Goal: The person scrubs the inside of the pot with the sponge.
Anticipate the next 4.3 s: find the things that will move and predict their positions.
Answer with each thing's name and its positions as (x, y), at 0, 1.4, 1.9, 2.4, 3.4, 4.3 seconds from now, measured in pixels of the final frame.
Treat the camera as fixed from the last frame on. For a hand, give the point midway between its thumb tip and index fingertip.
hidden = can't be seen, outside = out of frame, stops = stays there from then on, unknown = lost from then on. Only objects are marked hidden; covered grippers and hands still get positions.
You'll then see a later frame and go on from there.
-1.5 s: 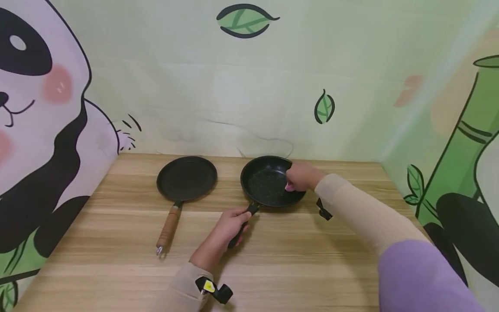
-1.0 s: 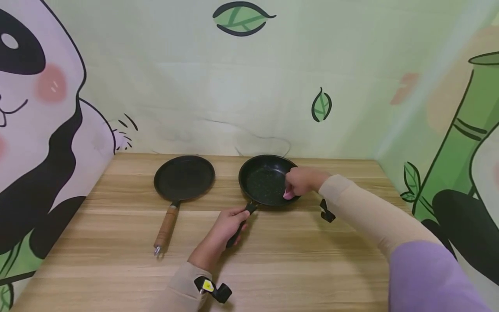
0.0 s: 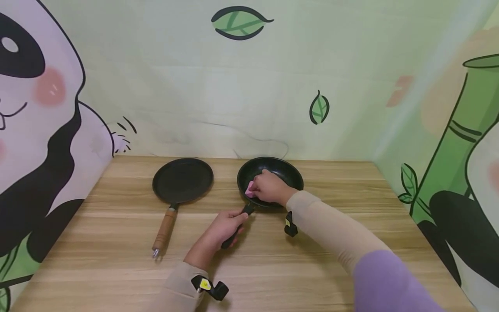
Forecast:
pink sponge: (250, 189) (289, 185) (281, 175) (274, 172) (270, 174) (259, 194)
right hand: (249, 190) (284, 186) (278, 174) (272, 172) (268, 176) (256, 193)

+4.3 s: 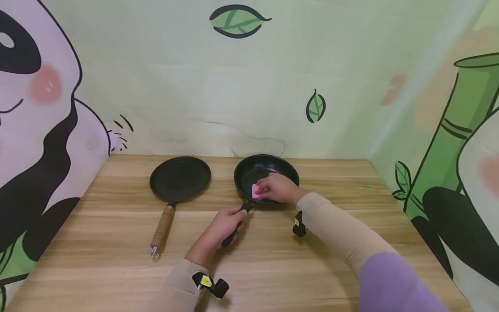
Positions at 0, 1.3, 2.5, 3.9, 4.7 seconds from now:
pink sponge: (257, 192) (248, 177) (260, 176) (261, 170) (245, 183)
right hand: (253, 191) (245, 179) (259, 178) (260, 171) (242, 182)

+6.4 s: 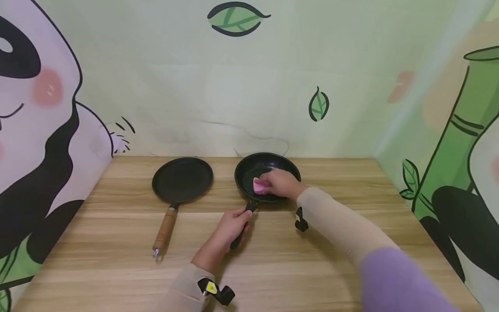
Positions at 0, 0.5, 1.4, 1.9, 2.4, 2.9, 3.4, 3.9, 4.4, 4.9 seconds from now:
pink sponge: (260, 186) (262, 173) (253, 173) (248, 183) (258, 174) (257, 188) (263, 169) (296, 164) (311, 173) (308, 176)
right hand: (256, 184) (258, 172) (249, 172) (246, 183) (255, 173) (255, 187) (258, 169) (287, 158) (302, 166) (300, 170)

